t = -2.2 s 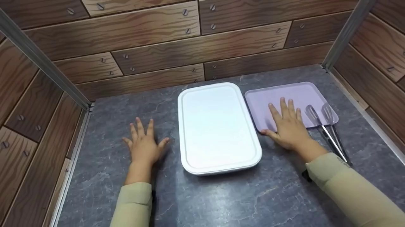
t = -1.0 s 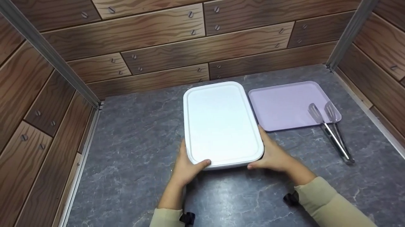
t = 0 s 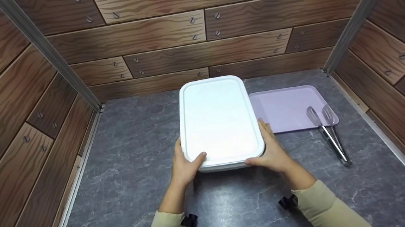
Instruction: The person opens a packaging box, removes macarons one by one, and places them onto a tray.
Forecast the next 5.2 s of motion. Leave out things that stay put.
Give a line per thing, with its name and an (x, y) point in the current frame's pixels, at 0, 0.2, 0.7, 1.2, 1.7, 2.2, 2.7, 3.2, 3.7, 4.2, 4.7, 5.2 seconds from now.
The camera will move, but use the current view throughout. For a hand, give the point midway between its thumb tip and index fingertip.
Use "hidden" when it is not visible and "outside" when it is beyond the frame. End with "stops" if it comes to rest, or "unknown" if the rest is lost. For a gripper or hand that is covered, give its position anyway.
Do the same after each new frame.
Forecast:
white box lid: (220, 121) (216, 121) (190, 122) (162, 129) (145, 137) (147, 149) (148, 145) (147, 140) stops
left hand: (198, 146) (191, 145) (159, 149) (133, 159) (117, 167) (119, 175) (125, 172) (129, 173) (136, 168) (193, 151) (204, 155) (202, 155)
right hand: (254, 142) (249, 143) (227, 143) (206, 152) (189, 165) (186, 173) (184, 172) (183, 164) (181, 171) (234, 141) (315, 128) (334, 140)

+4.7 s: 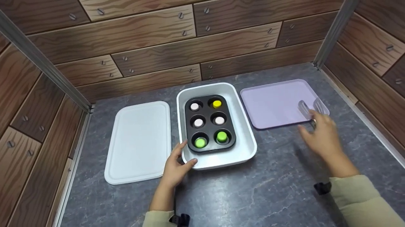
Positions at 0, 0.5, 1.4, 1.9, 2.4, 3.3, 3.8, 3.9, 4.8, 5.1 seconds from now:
metal tongs: (316, 117) (319, 124) (289, 108) (245, 119) (226, 133) (218, 136) stops
right hand: (306, 122) (325, 132) (301, 123) (262, 129) (244, 139) (234, 138) stops

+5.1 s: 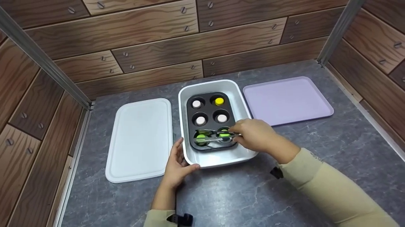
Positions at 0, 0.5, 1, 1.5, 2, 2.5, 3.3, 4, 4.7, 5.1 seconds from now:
metal tongs: (221, 136) (235, 123) (252, 99) (266, 89) (276, 90) (274, 94) (271, 89) (257, 91) (230, 106) (222, 110)
green macaron: (201, 139) (213, 123) (232, 97) (247, 84) (259, 86) (259, 91) stops
right hand: (236, 138) (250, 127) (269, 107) (279, 98) (286, 99) (284, 104) (281, 100) (270, 100) (244, 114) (238, 118)

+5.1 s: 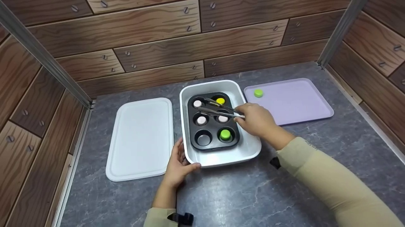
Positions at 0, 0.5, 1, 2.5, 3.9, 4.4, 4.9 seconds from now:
metal tongs: (223, 110) (220, 115) (220, 117) (216, 117) (248, 95) (266, 86) (286, 84)
pale pink macaron: (201, 120) (201, 120) (201, 120) (200, 117) (228, 92) (245, 80) (267, 78)
right hand: (240, 118) (235, 120) (234, 123) (231, 124) (262, 104) (279, 95) (298, 94)

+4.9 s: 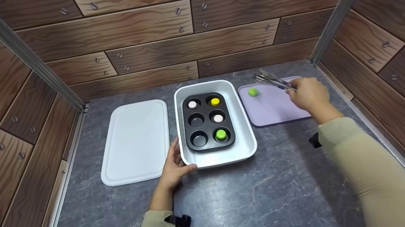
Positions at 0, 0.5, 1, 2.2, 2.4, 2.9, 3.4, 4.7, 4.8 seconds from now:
metal tongs: (280, 83) (288, 87) (289, 90) (287, 93) (287, 91) (276, 85) (260, 89) (223, 97) (221, 97)
pale pink macaron: (260, 78) (271, 83) (272, 85) stops
right hand: (291, 92) (300, 98) (299, 100) (297, 102) (297, 100) (286, 95) (272, 98) (236, 104) (234, 105)

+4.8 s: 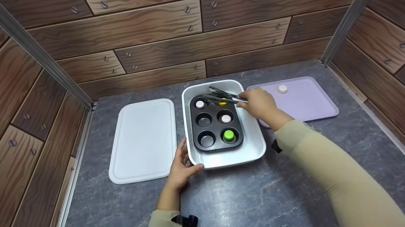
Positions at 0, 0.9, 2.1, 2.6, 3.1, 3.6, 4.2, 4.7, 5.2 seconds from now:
metal tongs: (229, 97) (220, 100) (214, 101) (216, 100) (218, 98) (227, 97) (242, 92) (253, 90) (272, 83)
pale pink macaron: (200, 104) (200, 104) (200, 104) (200, 102) (202, 99) (209, 95) (224, 88) (234, 86) (251, 78)
right hand: (243, 105) (235, 108) (229, 108) (230, 109) (233, 107) (240, 105) (255, 98) (267, 98) (284, 92)

